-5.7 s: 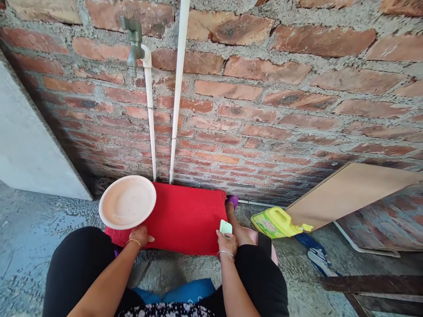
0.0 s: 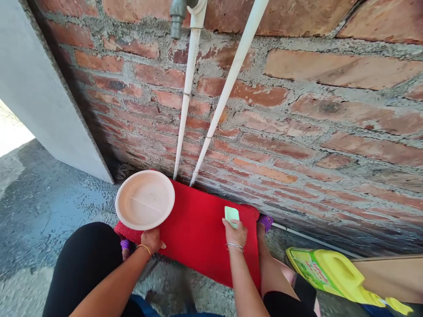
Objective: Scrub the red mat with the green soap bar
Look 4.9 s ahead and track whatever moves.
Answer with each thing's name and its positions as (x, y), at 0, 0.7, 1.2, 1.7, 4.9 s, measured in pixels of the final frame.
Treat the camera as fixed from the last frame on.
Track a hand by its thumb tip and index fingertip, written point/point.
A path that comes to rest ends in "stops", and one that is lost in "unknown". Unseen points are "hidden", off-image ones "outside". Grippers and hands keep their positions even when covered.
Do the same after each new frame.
light green soap bar: (232, 217) (202, 203) (183, 194) (268, 233) hidden

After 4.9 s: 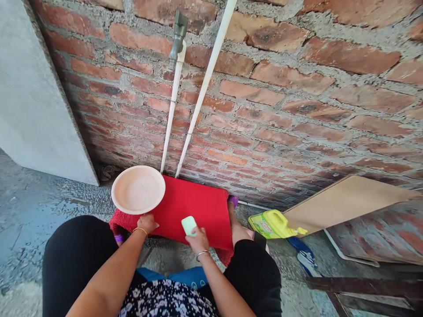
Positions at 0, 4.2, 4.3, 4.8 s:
light green soap bar: hidden (222, 218) (212, 212) (181, 205)

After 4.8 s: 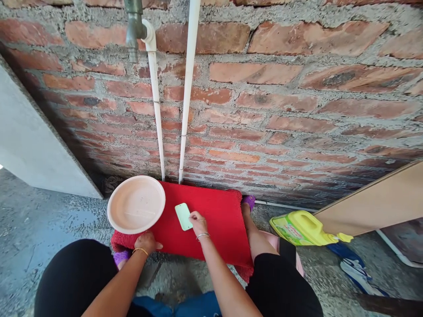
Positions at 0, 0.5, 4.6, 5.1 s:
light green soap bar: (184, 217) (221, 217) (215, 206) (227, 215)
right hand: (189, 217)/(190, 218) (216, 219)/(219, 220) (215, 212)/(216, 217) unknown

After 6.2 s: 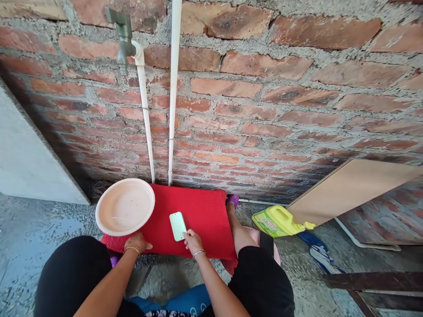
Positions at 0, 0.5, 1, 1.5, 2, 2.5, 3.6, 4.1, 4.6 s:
light green soap bar: (178, 226) (217, 229) (189, 240) (219, 236) (213, 230) (208, 226) (183, 222) (214, 220) (166, 216)
right hand: (182, 233)/(186, 239) (212, 235)/(213, 241) (196, 243)/(198, 249) (219, 243)/(218, 248) unknown

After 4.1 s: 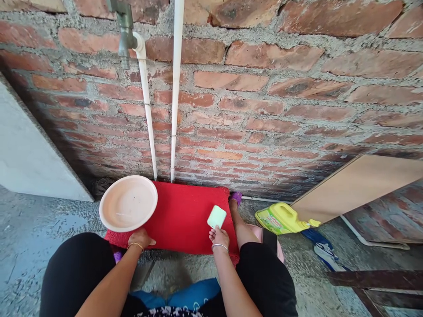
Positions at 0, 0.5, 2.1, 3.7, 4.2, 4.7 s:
light green soap bar: (217, 217) (168, 213) (231, 238) (210, 216) (207, 221) (204, 226)
right hand: (211, 220)/(214, 228) (174, 216)/(178, 219) (227, 247)/(226, 248) (224, 244)/(222, 247) (226, 247)/(226, 252) (223, 248)/(221, 253)

